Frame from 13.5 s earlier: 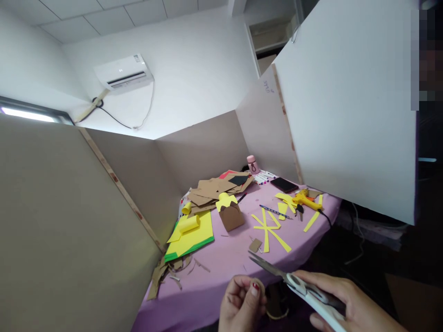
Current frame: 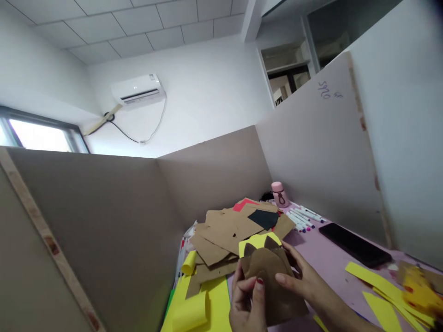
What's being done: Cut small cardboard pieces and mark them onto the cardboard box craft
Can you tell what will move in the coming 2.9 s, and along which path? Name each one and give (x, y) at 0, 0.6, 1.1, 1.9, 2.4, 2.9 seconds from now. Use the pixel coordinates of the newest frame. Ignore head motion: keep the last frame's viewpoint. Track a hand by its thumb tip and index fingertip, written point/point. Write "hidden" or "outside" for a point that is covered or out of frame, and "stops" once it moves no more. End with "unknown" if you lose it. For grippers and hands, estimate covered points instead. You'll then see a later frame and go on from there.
small round cardboard piece: (262, 277) (255, 256) (254, 258) stops
brown and yellow cardboard box craft: (270, 279) (259, 249) (253, 245) (244, 241) stops
left hand: (253, 280)/(258, 285) (248, 254)/(246, 264) (249, 253)/(235, 249) (241, 256)/(230, 251) (241, 257)/(226, 256) (242, 254)/(231, 250)
right hand: (276, 272)/(276, 241) (270, 257)/(272, 235) (268, 254)/(269, 235) (263, 258)/(262, 233) (262, 257)/(262, 234) (262, 255)/(266, 228)

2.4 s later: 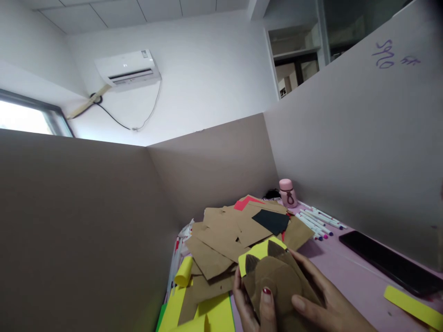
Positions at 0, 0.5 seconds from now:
left hand: (257, 287)/(232, 275) (260, 284)/(240, 271)
right hand: (292, 295)/(282, 250) (293, 293)/(287, 243)

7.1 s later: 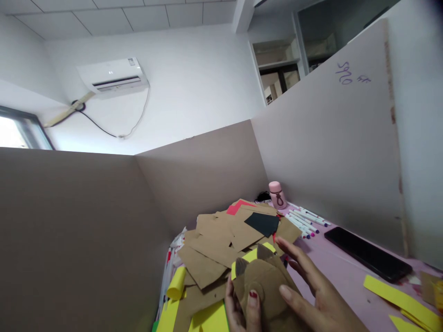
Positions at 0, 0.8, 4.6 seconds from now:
brown and yellow cardboard box craft: (264, 288) (267, 286) (269, 279)
right hand: (282, 280)/(278, 241) (278, 287)/(275, 240) (285, 269)/(281, 238)

